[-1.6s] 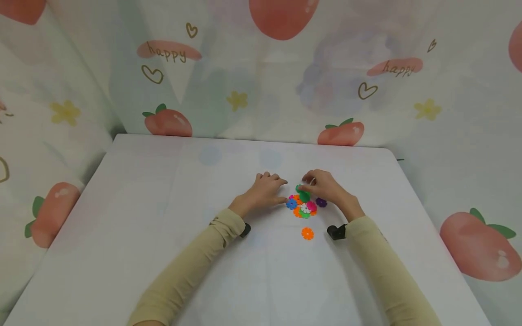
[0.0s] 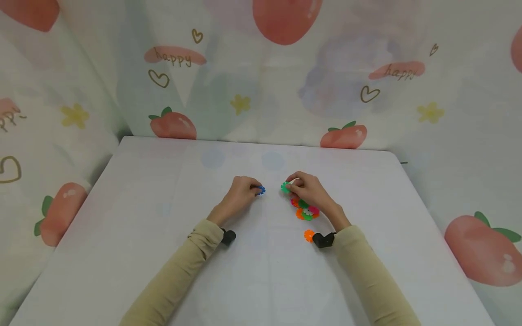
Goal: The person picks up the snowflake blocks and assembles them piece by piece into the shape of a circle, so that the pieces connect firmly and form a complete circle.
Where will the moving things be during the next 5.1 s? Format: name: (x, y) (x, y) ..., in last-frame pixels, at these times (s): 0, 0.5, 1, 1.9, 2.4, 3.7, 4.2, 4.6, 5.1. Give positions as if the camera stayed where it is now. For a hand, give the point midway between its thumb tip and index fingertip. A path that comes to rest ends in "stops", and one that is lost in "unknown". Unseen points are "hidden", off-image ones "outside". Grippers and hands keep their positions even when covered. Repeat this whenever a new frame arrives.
blue snowflake block: (262, 190) (254, 186) (252, 186) (256, 196) (252, 196) (251, 198) (253, 202) stops
teal green snowflake block: (285, 187) (268, 184) (257, 185) (262, 194) (255, 188) (254, 189) (257, 194) stops
dark green snowflake block: (303, 204) hidden hidden hidden hidden (302, 201) (289, 190) (273, 188) (263, 191)
left hand: (271, 189) (262, 185) (261, 185) (267, 190) (263, 189) (262, 191) (264, 195) stops
right hand: (296, 184) (278, 181) (268, 182) (269, 187) (282, 186) (311, 202) (300, 191) (285, 189) (274, 191)

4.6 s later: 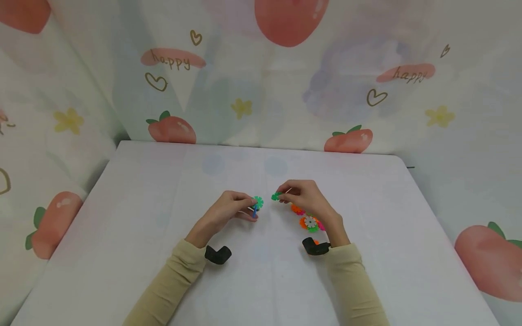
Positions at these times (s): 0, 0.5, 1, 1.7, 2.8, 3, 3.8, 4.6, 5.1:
blue snowflake block: (254, 213) (255, 214) (254, 217) (255, 217) (246, 219) (246, 219) (252, 222) stops
teal green snowflake block: (257, 203) (258, 205) (256, 208) (258, 208) (247, 210) (246, 209) (251, 213) stops
dark green snowflake block: (276, 197) (265, 200) (262, 203) (263, 202) (253, 200) (252, 199) (256, 203) stops
orange snowflake block: (296, 208) (296, 208) (296, 208) (296, 208) (296, 208) (296, 208) (285, 196) (266, 197) (266, 197)
right hand: (288, 196) (276, 199) (275, 202) (273, 200) (303, 196) (308, 202) (296, 199) (277, 195) (277, 195)

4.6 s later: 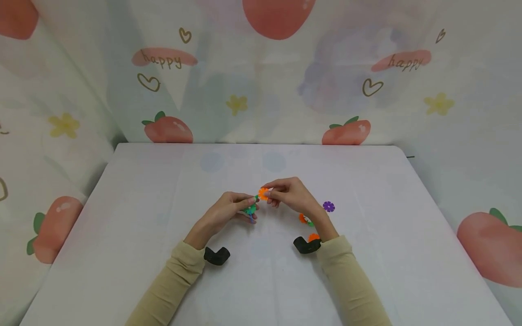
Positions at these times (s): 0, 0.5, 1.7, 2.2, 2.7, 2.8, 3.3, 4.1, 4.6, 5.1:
blue snowflake block: (253, 217) (251, 216) (251, 220) (263, 231) (260, 230) stops
teal green snowflake block: (251, 209) (250, 208) (252, 212) (257, 221) (253, 220) stops
dark green snowflake block: (256, 199) (257, 199) hidden (259, 212) (255, 210) stops
orange snowflake block: (263, 194) (263, 193) (263, 195) (262, 203) (256, 201) stops
magenta snowflake block: (293, 203) (293, 203) (293, 203) (293, 203) (293, 203) (293, 203) (287, 200) (267, 196) (258, 198) (258, 199)
right hand: (275, 191) (274, 191) (274, 192) (272, 197) (296, 194) (301, 194) (302, 200) (283, 196) (275, 198) (274, 197)

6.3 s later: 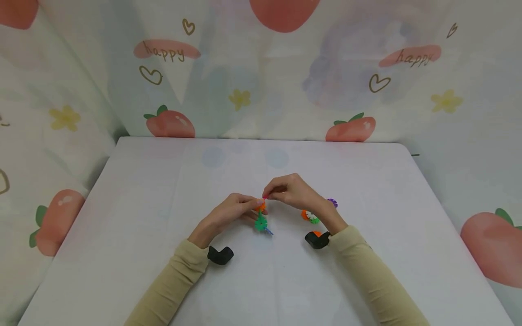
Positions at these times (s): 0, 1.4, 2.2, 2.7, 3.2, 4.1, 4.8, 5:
dark green snowflake block: (261, 216) (254, 221) (254, 221) (253, 219) (253, 220) (254, 223) stops
orange snowflake block: (262, 208) (254, 213) (253, 213) (252, 211) (253, 211) (250, 214) stops
magenta snowflake block: (265, 198) (256, 202) (256, 201) (256, 200) (255, 200) (251, 205) stops
white snowflake block: (312, 216) (312, 215) (294, 203) (273, 195) (262, 194) (255, 198) stops
left hand: (273, 205) (269, 204) (268, 205) (268, 203) (267, 202) (262, 199) stops
right hand: (275, 198) (323, 214) (307, 202) (283, 193) (271, 192) (266, 193) (295, 196) (306, 198)

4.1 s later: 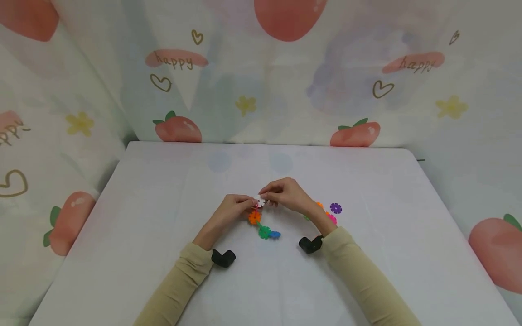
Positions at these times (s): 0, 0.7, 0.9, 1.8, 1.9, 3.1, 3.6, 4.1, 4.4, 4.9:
lime green snowflake block: (313, 218) (313, 218) (313, 218) (306, 212) (302, 210) (266, 201) (263, 202) (260, 198) stops
right hand: (271, 196) (300, 199) (310, 201) (317, 210) (314, 208) (279, 199) (277, 200) (271, 196) (270, 198) (285, 198)

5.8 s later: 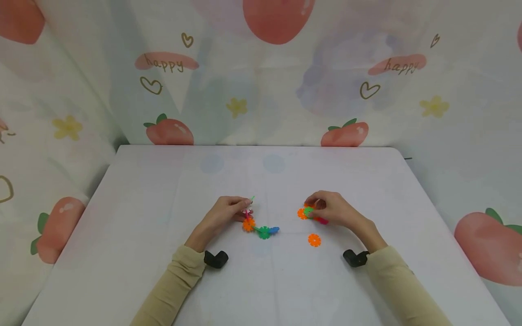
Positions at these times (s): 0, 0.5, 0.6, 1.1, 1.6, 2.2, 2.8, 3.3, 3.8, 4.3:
teal green snowflake block: (264, 232) (263, 231) (263, 231) (261, 232) (261, 233) (258, 237) (260, 239) (267, 241) stops
dark green snowflake block: (256, 229) (255, 229) (254, 229) (253, 229) (253, 230) (250, 233) (253, 235) (259, 238) stops
orange snowflake block: (249, 224) (248, 224) (247, 224) (246, 225) (245, 225) (244, 227) (247, 229) (250, 234) stops
magenta snowflake block: (247, 215) (246, 215) (245, 215) (245, 216) (245, 216) (244, 218) (246, 220) (247, 225) stops
lime green snowflake block: (252, 199) (251, 198) (250, 199) (249, 199) (249, 199) (250, 203) (252, 205) (251, 209) stops
lime green snowflake block: (308, 212) (305, 213) (301, 212) (282, 203) (266, 196) (258, 196) (257, 198) (256, 201) stops
right hand: (315, 210) (314, 211) (311, 210) (292, 201) (276, 195) (268, 194) (266, 195) (268, 196) (290, 198) (311, 208)

